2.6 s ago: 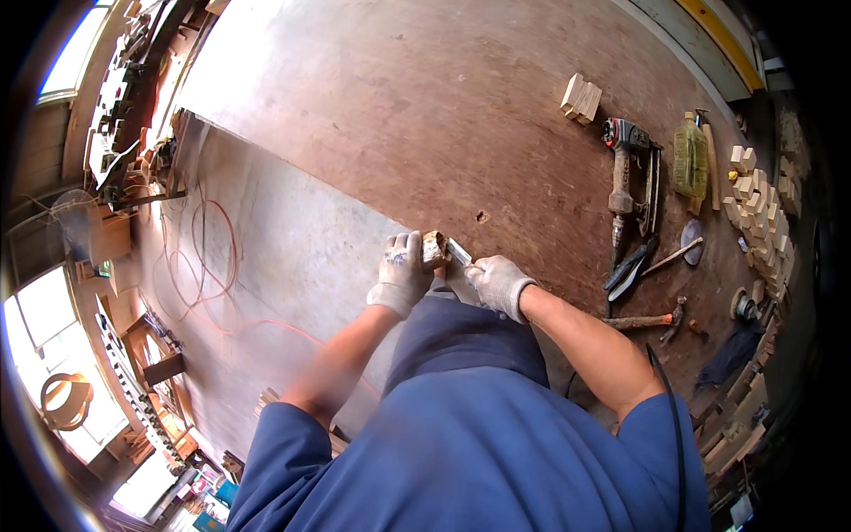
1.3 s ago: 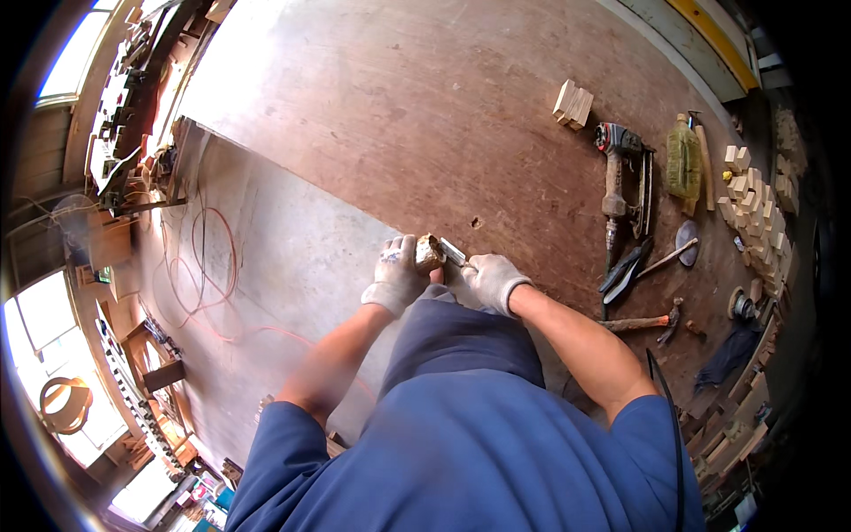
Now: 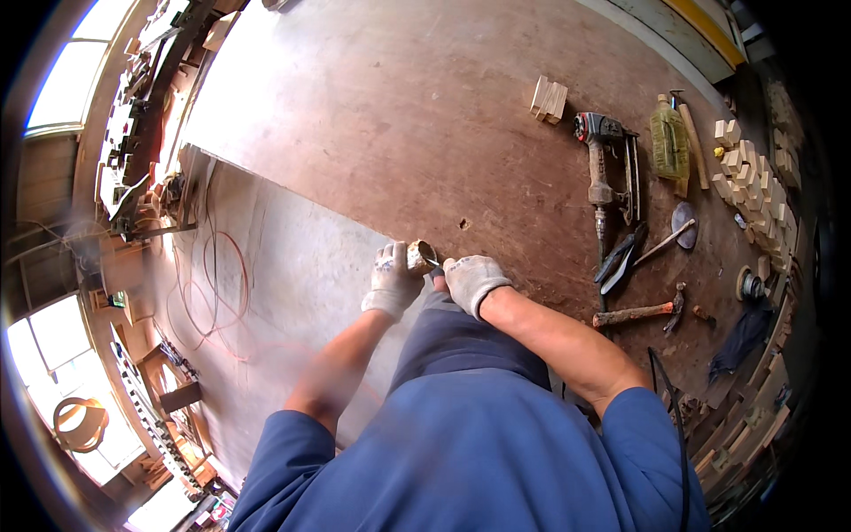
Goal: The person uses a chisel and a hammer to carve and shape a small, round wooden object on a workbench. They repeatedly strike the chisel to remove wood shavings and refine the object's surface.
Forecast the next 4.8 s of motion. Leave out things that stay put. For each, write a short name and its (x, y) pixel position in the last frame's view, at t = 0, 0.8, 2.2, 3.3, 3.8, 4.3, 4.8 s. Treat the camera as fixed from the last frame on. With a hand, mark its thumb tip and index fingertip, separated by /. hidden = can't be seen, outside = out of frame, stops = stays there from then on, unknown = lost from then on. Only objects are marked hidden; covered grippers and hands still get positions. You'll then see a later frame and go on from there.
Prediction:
small round crusted cup: (420, 257) (424, 260) (401, 180) hidden hidden hidden (598, 73)
flat metal chisel blade: (437, 265) (479, 250) (386, 161) hidden hidden hidden hidden
left hand: (417, 269)/(409, 247) (439, 280)/(414, 247) (411, 189)/(391, 158) (404, 193)/(396, 168) (406, 194)/(397, 172) (407, 193)/(397, 170) (409, 196)/(402, 175)
right hand: (453, 273)/(454, 273) (489, 272)/(498, 279) (406, 160)/(407, 151) (377, 197)/(379, 187) (384, 197)/(387, 190) (370, 188)/(378, 187) (387, 199)/(386, 190)

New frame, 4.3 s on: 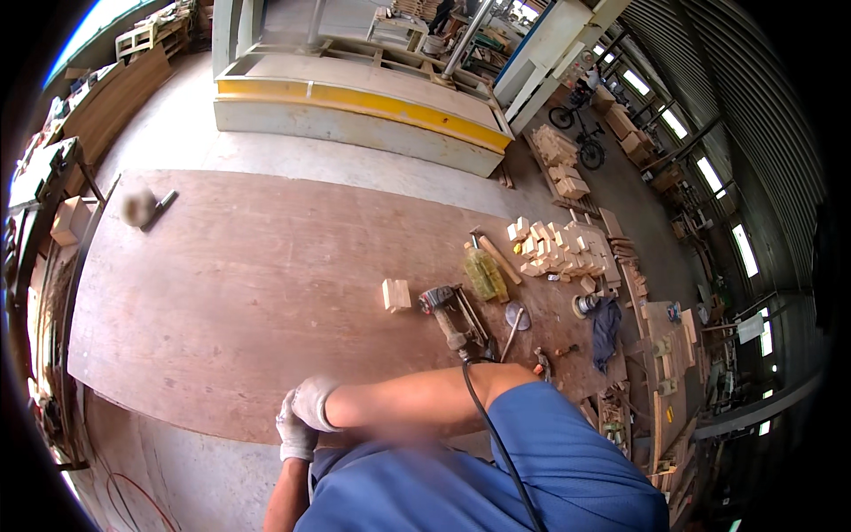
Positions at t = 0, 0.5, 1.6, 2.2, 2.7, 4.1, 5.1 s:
small round crusted cup: hidden (421, 255) (322, 400) stops
right hand: (306, 417)/(305, 413) (322, 420)/(314, 413) (331, 387)/(335, 387) (329, 401)/(334, 397) (348, 407)/(350, 402) (352, 406)/(343, 401) (333, 401)/(336, 397)

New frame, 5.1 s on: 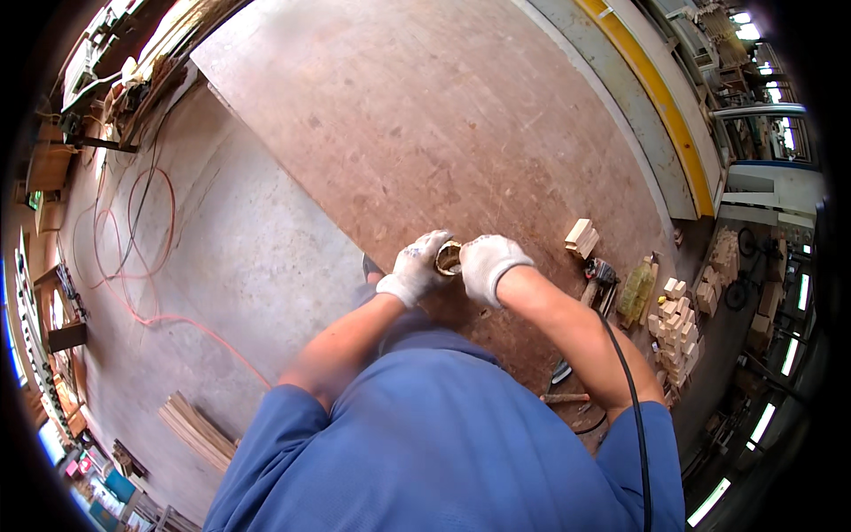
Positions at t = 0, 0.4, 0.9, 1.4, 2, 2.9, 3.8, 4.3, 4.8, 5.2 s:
flat metal chisel blade: (456, 269) (463, 268) hidden hidden hidden (478, 256) (472, 253) stops
right hand: (476, 273)/(477, 270) (482, 271)/(483, 277) (493, 275)/(494, 274) (480, 277)/(479, 276) (485, 280)/(484, 278) (502, 280)/(501, 272) (487, 271)/(490, 266) (488, 268)/(487, 261) (489, 268)/(486, 264) (492, 277)/(485, 260)

